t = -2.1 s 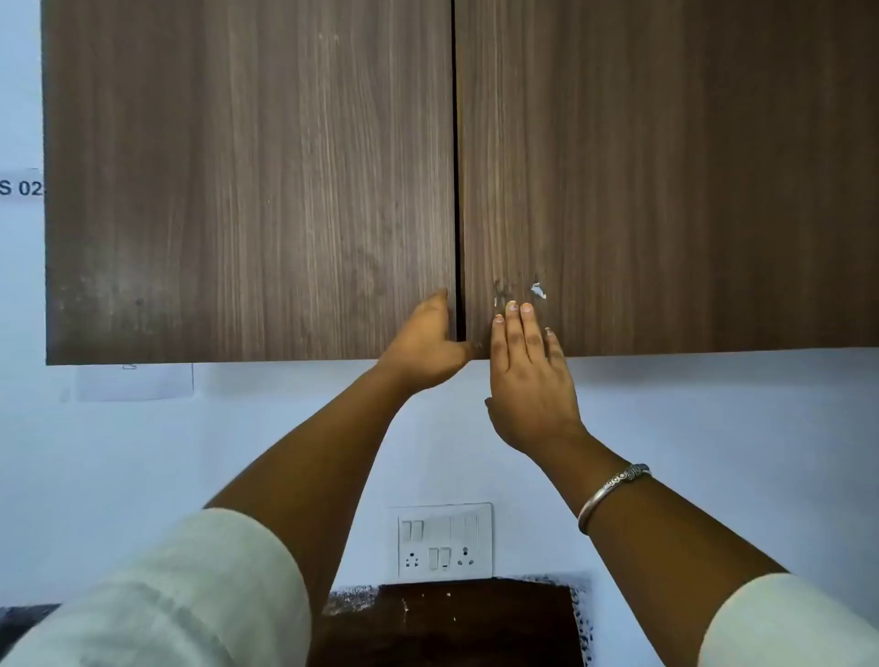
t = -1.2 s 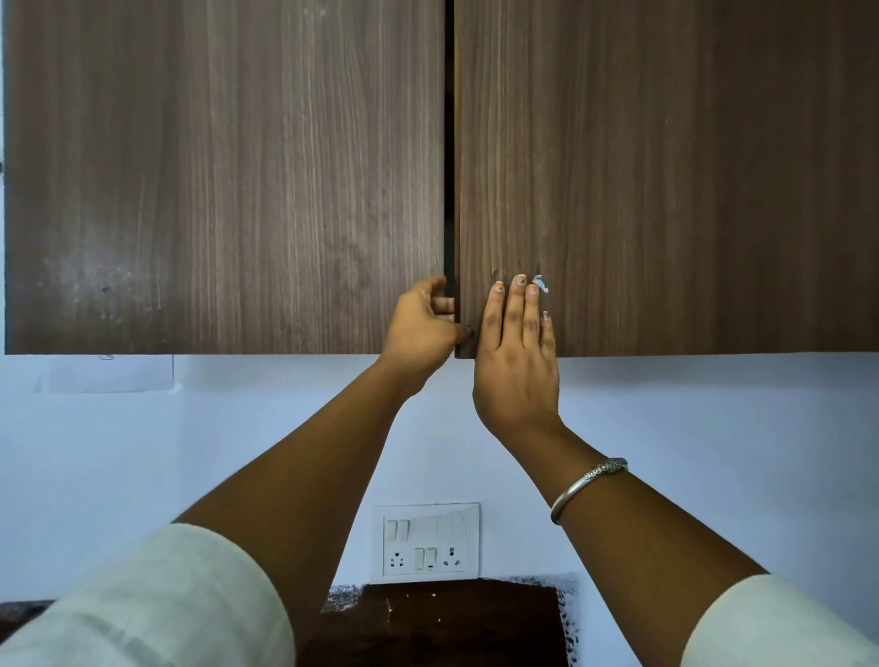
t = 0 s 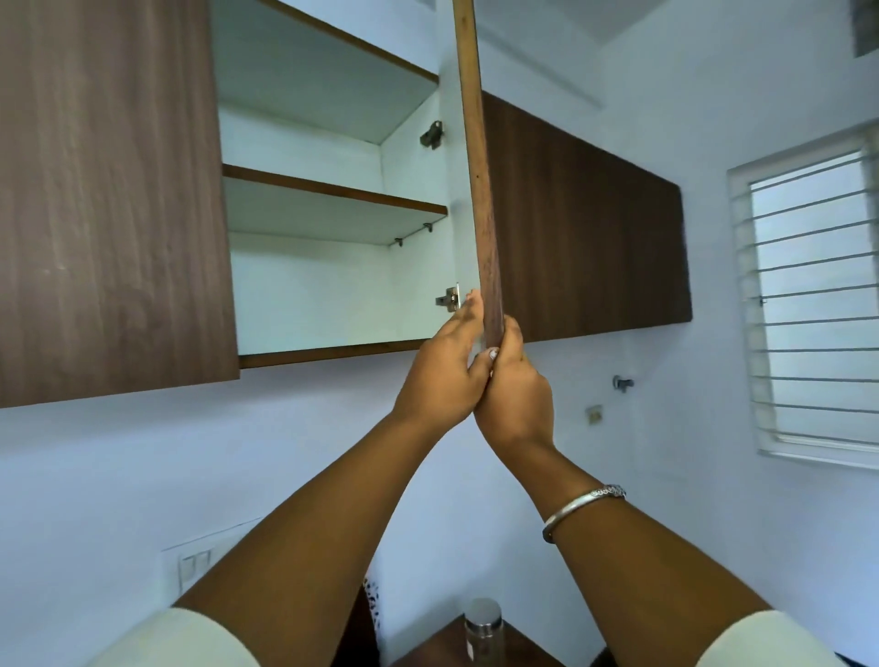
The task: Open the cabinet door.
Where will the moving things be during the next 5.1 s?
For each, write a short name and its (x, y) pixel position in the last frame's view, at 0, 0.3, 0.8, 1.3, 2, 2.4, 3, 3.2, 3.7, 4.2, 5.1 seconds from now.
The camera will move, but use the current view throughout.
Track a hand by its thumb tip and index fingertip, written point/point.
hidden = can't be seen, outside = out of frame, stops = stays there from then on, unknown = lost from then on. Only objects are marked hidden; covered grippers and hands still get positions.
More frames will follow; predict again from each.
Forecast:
wooden cabinet door: (470, 172) (513, 169) (539, 187) (542, 197) (463, 251) (463, 251) (463, 251) (463, 251) (463, 251) (463, 251) hidden
wooden cabinet door: (113, 195) (113, 195) (113, 195) (113, 195) (113, 195) (113, 195) (113, 195) (113, 195) (29, 257) (55, 203) hidden
left hand: (496, 344)/(480, 283) (615, 337)/(594, 275) (702, 328)/(674, 280) (692, 336)/(666, 295) (444, 413)/(425, 341) (274, 424)/(253, 350) (197, 397)/(184, 344) (201, 396)/(183, 346) (230, 389)/(219, 338) (217, 384)/(188, 314) outside
right hand: (477, 356)/(510, 309) (602, 328)/(597, 316) (698, 322)/(665, 347) (667, 340)/(711, 302) (432, 416)/(457, 342) (269, 419)/(292, 348) (196, 393)/(239, 348) (206, 392)/(241, 348) (222, 392)/(247, 343) (213, 379)/(234, 330) unknown

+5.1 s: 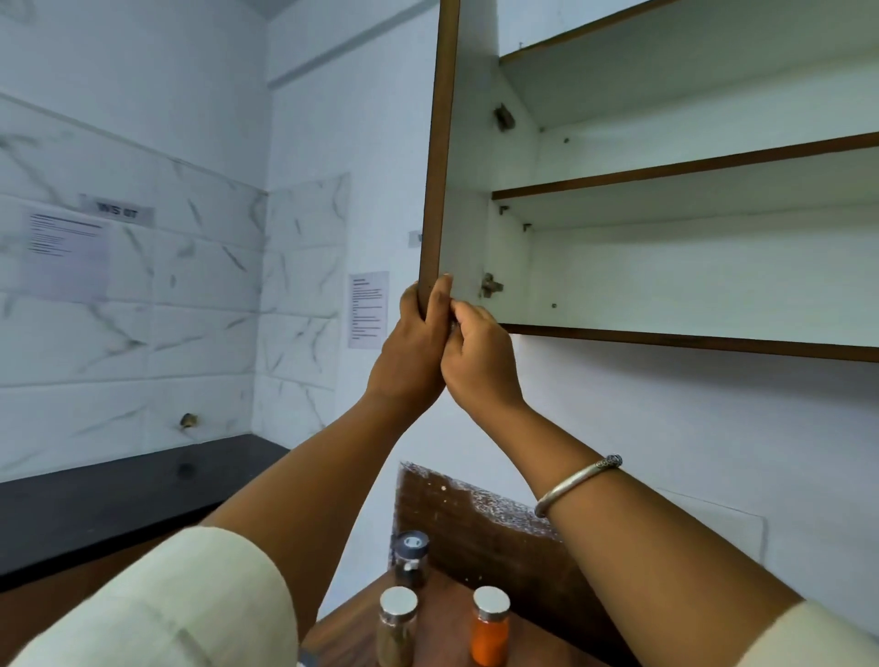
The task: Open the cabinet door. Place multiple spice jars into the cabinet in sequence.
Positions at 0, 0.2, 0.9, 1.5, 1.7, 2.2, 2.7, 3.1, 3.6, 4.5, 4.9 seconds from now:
wooden cabinet door: (464, 165) (440, 165) (433, 172) (387, 249) stops
garam masala jar with dark lid: hidden hidden hidden hidden hidden outside outside outside outside (306, 661) (329, 647)
left hand: (457, 342)/(444, 275) (394, 333)/(377, 267) (315, 316)/(291, 271) (319, 346)/(306, 285) (334, 365)/(331, 303) (347, 454)/(350, 387) (331, 612)/(330, 535) outside/(276, 611) outside/(271, 646) outside/(297, 627) (307, 622)/(318, 604)
right hand: (452, 315)/(436, 307) (379, 319)/(370, 285) (295, 322)/(302, 294) (310, 345)/(337, 304) (320, 360)/(348, 311) (329, 448)/(356, 398) (325, 603)/(349, 547) outside/(308, 630) outside/(307, 661) outside/(335, 635) outside/(359, 603)

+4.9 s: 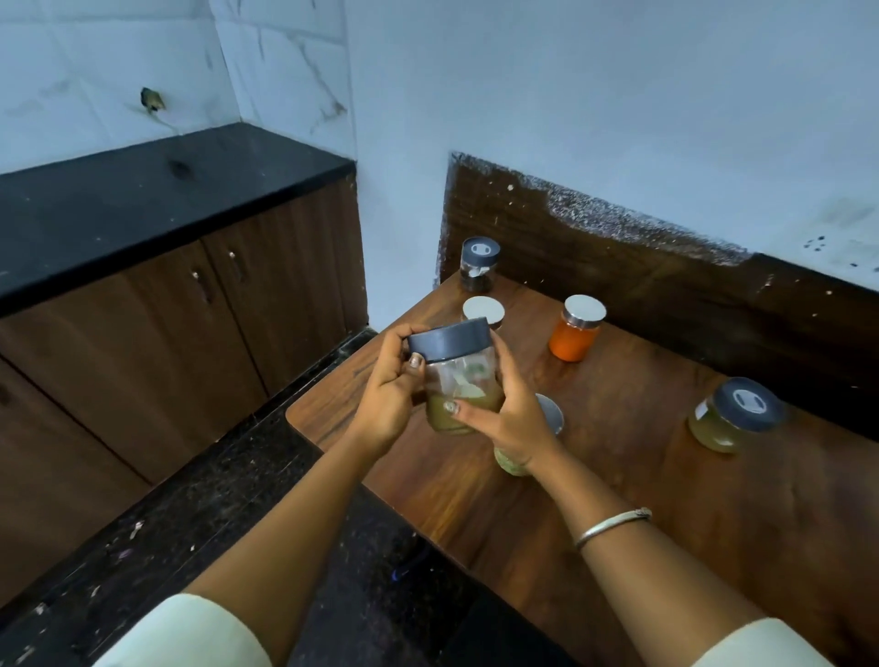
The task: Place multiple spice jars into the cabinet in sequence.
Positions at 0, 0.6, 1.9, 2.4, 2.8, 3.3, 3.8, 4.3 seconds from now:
garam masala jar with dark lid: (456, 377) (522, 368) (650, 154) outside outside outside outside outside
left hand: (421, 351)/(434, 334) (545, 402)/(493, 315) (617, 203)/(617, 106) outside outside outside outside outside
right hand: (444, 402)/(479, 328) (509, 429)/(565, 327) (611, 228)/(721, 142) outside outside outside outside outside

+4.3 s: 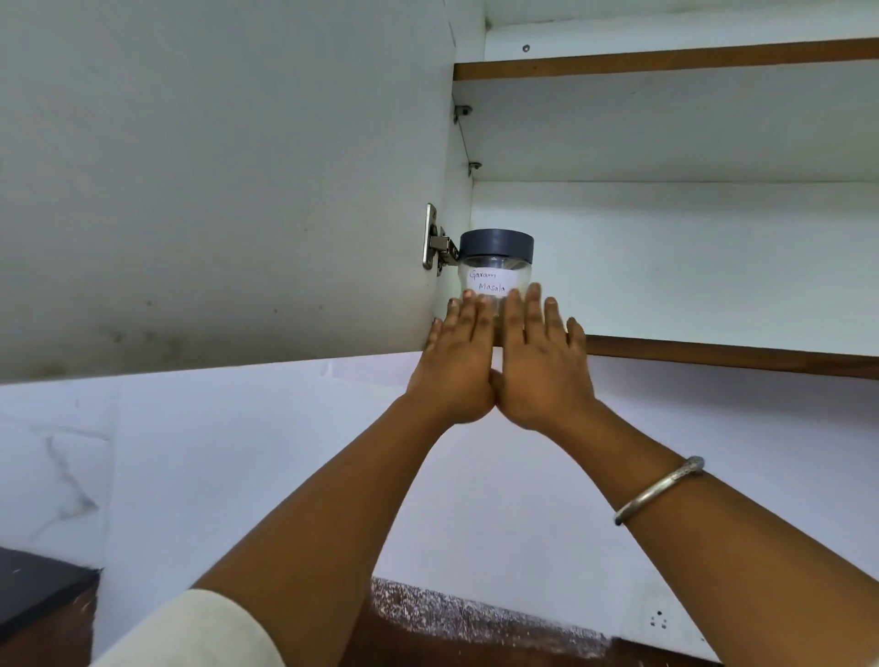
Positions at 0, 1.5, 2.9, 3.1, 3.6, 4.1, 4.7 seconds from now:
left hand: (489, 369)/(479, 290) outside outside outside unknown
right hand: (483, 362)/(516, 286) outside unknown

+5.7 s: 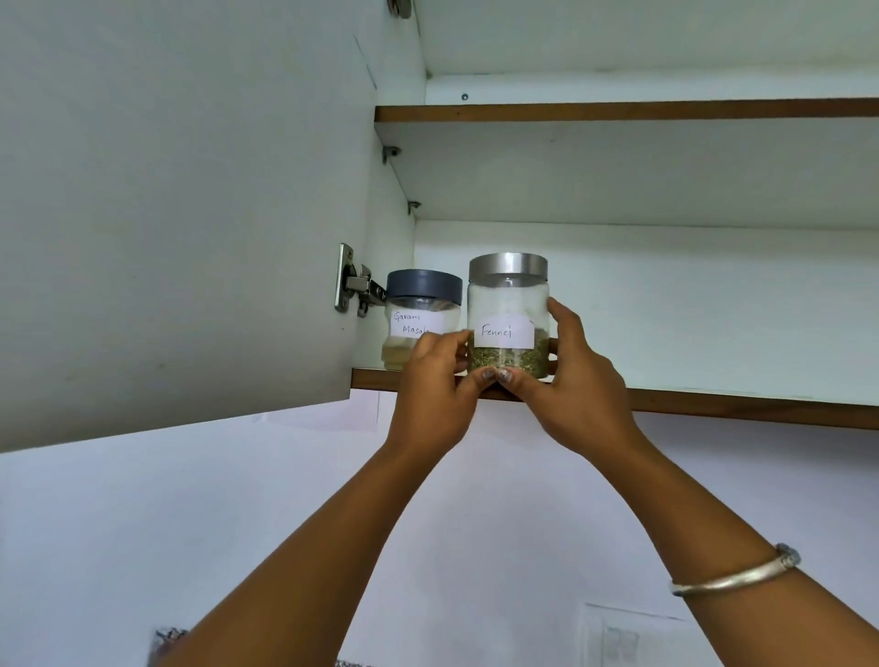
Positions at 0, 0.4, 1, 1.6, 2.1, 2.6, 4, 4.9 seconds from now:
left hand: (487, 359)/(469, 318) (482, 358)/(469, 342) (484, 370)/(470, 356) outside/(653, 566) unknown
right hand: (494, 365)/(544, 293) (503, 363)/(535, 326) (505, 364)/(529, 360) outside/(669, 584) unknown

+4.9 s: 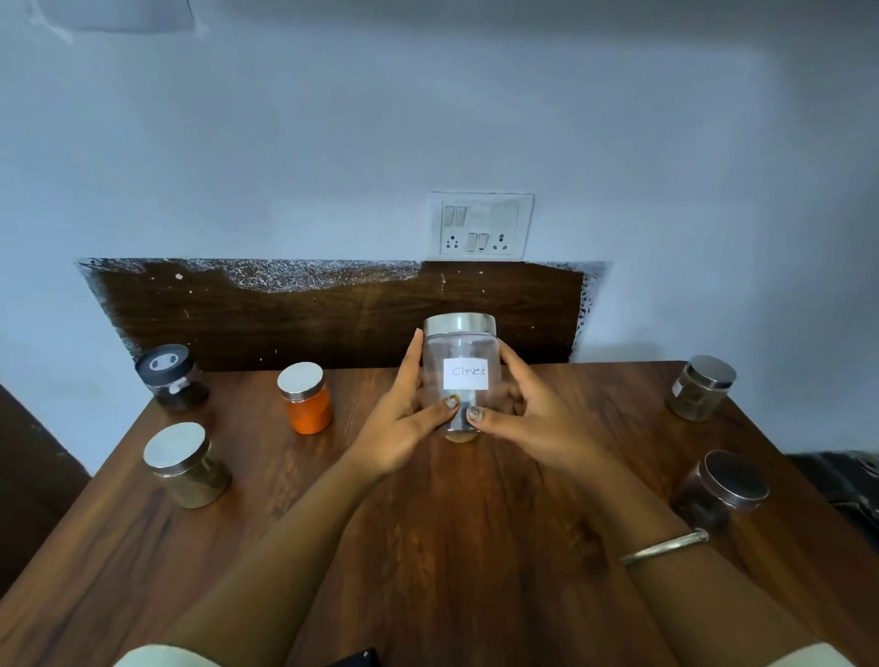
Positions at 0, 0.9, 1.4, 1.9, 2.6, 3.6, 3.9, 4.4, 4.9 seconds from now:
cloves jar with steel lid: (461, 371) outside outside outside outside outside hidden hidden hidden
left hand: (457, 401)/(421, 328) outside outside outside outside (555, 205)/(583, 111) (685, 356)/(701, 276) (739, 505)/(734, 432) (724, 520)/(707, 441)
right hand: (463, 416)/(494, 338) outside outside outside outside (549, 193)/(587, 121) (676, 332)/(709, 278) (729, 477)/(739, 437) (711, 496)/(714, 448)

